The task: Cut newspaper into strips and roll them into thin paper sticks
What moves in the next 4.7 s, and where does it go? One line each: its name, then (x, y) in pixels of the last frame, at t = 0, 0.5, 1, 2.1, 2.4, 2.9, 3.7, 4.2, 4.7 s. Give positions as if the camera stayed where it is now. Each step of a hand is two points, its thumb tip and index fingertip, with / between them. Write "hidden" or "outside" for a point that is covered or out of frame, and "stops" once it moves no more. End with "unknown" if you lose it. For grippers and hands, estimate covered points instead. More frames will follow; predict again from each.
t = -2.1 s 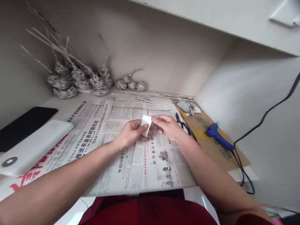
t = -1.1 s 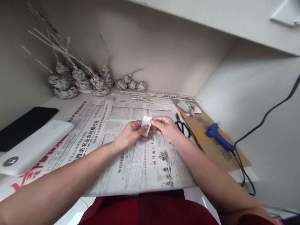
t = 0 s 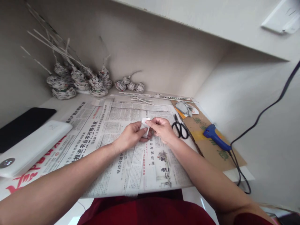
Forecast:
left hand: (150, 129)/(150, 131) (147, 124)/(148, 126) (145, 121)/(144, 120) (149, 124)/(148, 124) (149, 126)/(148, 125) (150, 129)/(149, 129) (150, 128)/(150, 131) (151, 130)/(154, 131) (150, 128)/(151, 133)
right hand: (145, 121)/(151, 127) (181, 108)/(181, 107) (180, 101)/(187, 103) (148, 125)/(147, 131) (147, 126)/(147, 131) (147, 125)/(148, 131) (146, 123)/(148, 126) (148, 123)/(150, 128) (146, 121)/(150, 127)

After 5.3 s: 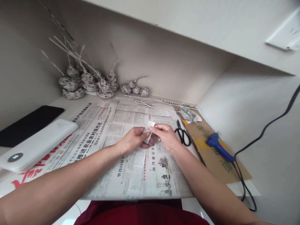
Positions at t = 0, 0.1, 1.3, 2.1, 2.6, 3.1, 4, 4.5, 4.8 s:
left hand: (153, 133)/(154, 139) (154, 133)/(155, 138) (153, 131)/(153, 136) (154, 133)/(154, 138) (150, 128)/(153, 132) (149, 126)/(152, 131) (152, 130)/(152, 137) (153, 135)/(153, 138) (153, 133)/(154, 137)
right hand: (150, 127)/(151, 133) (150, 127)/(152, 132) (152, 126)/(151, 129) (150, 126)/(152, 131) (186, 112)/(185, 113) (183, 105)/(188, 110) (153, 127)/(155, 135) (151, 126)/(153, 133) (152, 126)/(153, 130)

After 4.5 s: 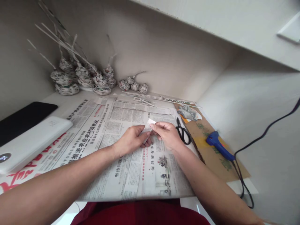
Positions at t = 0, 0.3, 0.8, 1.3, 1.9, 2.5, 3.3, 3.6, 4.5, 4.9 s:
left hand: (152, 133)/(153, 137) (152, 132)/(153, 135) (152, 131)/(152, 136) (152, 131)/(152, 136) (152, 138)/(152, 138) (153, 132)/(151, 135) (154, 134)/(152, 141) (155, 133)/(153, 142) (155, 135)/(154, 139) (156, 135)/(155, 142)

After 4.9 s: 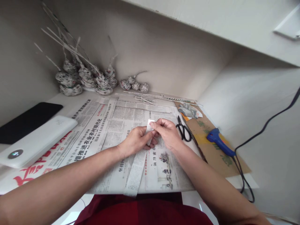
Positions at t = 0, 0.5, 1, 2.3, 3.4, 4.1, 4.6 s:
right hand: (151, 122)/(157, 129) (152, 122)/(156, 127) (152, 122)/(154, 127) (185, 111)/(190, 108) (151, 123)/(150, 132) (152, 123)/(154, 133) (152, 124)/(153, 130)

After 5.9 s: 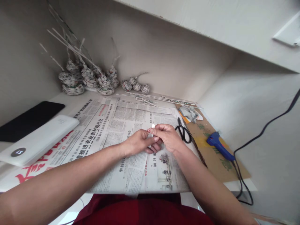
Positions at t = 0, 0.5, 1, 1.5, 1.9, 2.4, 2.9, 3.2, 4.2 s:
long newspaper strip: (151, 135) (151, 133) (151, 130) (151, 133) (152, 133) (152, 136) (153, 140) (153, 142) (153, 143)
left hand: (161, 139)/(161, 147) (160, 136)/(159, 139) (158, 133)/(157, 138) (159, 135)/(158, 141) (160, 135)/(159, 141) (161, 138)/(161, 143) (162, 139)/(162, 144) (162, 139)/(163, 142) (162, 140)/(163, 147)
right hand: (150, 129)/(154, 133) (153, 127)/(155, 132) (156, 125)/(151, 126) (154, 125)/(155, 130) (152, 126)/(158, 132) (151, 128)/(157, 132) (152, 129)/(158, 132) (153, 128)/(152, 131) (155, 125)/(154, 129)

